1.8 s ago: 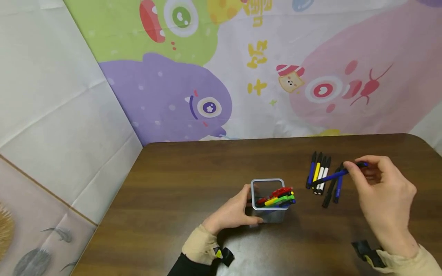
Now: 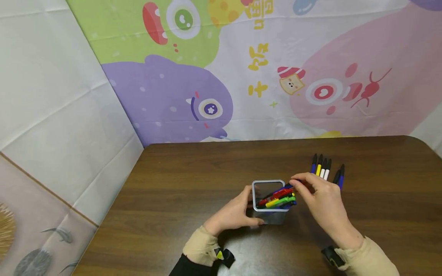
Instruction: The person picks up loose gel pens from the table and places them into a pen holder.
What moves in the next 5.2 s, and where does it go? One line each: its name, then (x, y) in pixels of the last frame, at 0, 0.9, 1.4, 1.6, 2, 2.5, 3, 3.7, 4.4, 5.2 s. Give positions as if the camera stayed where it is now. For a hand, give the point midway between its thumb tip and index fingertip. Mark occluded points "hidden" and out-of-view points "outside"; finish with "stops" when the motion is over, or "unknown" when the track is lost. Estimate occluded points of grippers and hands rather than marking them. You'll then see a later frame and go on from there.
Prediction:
right hand: (286, 179) (281, 182) (282, 181) (284, 180) (308, 171) (327, 180) (325, 192) (327, 193) (325, 197) (344, 193)

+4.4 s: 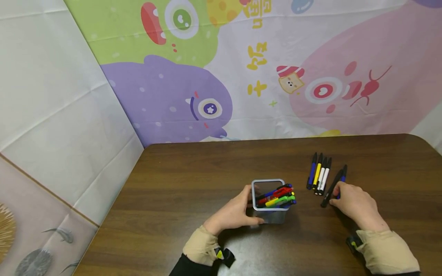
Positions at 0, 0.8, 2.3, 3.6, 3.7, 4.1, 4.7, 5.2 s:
blue gel pen: (343, 181) (347, 182) (354, 176) (341, 165) (337, 165) (318, 167) (295, 176) (281, 185)
right hand: (325, 196) (344, 192) (364, 178) (355, 156) (351, 155) (333, 153) (306, 160) (291, 171)

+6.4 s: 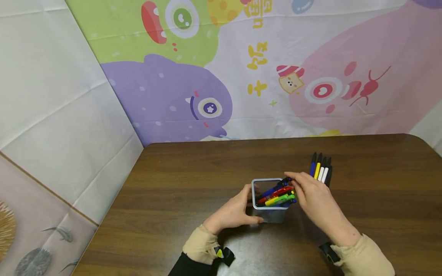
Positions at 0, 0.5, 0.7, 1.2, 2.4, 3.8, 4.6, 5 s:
black gel pen: (329, 177) (329, 177) (329, 177) (329, 177) (329, 185) (334, 178) (338, 161) (331, 152)
right hand: (282, 176) (298, 171) (306, 172) (319, 183) (321, 193) (330, 190) (339, 179) (338, 171)

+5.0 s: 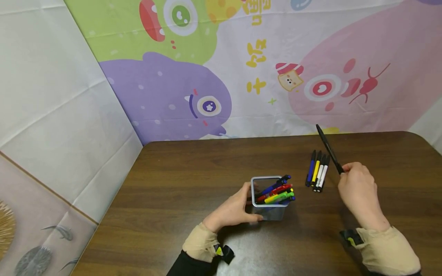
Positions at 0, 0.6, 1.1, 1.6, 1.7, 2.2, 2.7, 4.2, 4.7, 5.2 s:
black gel pen: (330, 150) (309, 155) (303, 170) (301, 175) (303, 178) (295, 190) (284, 195) (281, 198) stops
right hand: (337, 169) (329, 163) (325, 170) (321, 172) (319, 173) (307, 174) (290, 182) (299, 178) (311, 173) (312, 180)

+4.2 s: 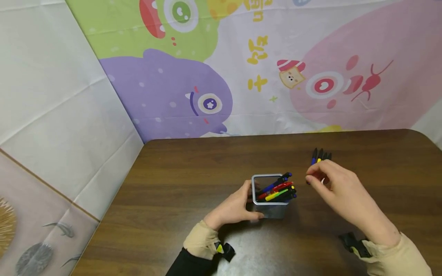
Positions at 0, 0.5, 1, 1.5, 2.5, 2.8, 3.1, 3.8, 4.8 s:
white gel pen with black grip: (329, 156) (329, 156) (329, 156) (327, 171) (328, 177) (332, 179) (341, 176) (344, 166) (303, 174)
right hand: (300, 176) (312, 171) (314, 178) (312, 188) (318, 195) (329, 190) (343, 180) (344, 160) (311, 165)

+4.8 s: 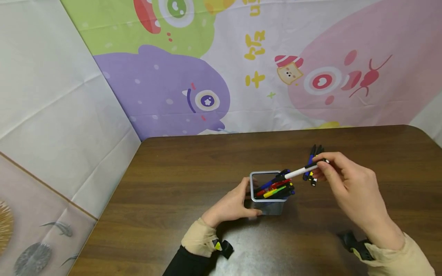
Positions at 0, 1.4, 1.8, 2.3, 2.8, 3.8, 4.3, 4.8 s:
white gel pen with black grip: (301, 171) (275, 188) stops
white gel pen with black grip: (314, 180) (314, 180) (314, 180) (314, 180) (314, 180) (317, 165) (321, 166) (336, 157)
right hand: (309, 162) (279, 180) (282, 175) (307, 165) (314, 168) (311, 176) (319, 184) (343, 157)

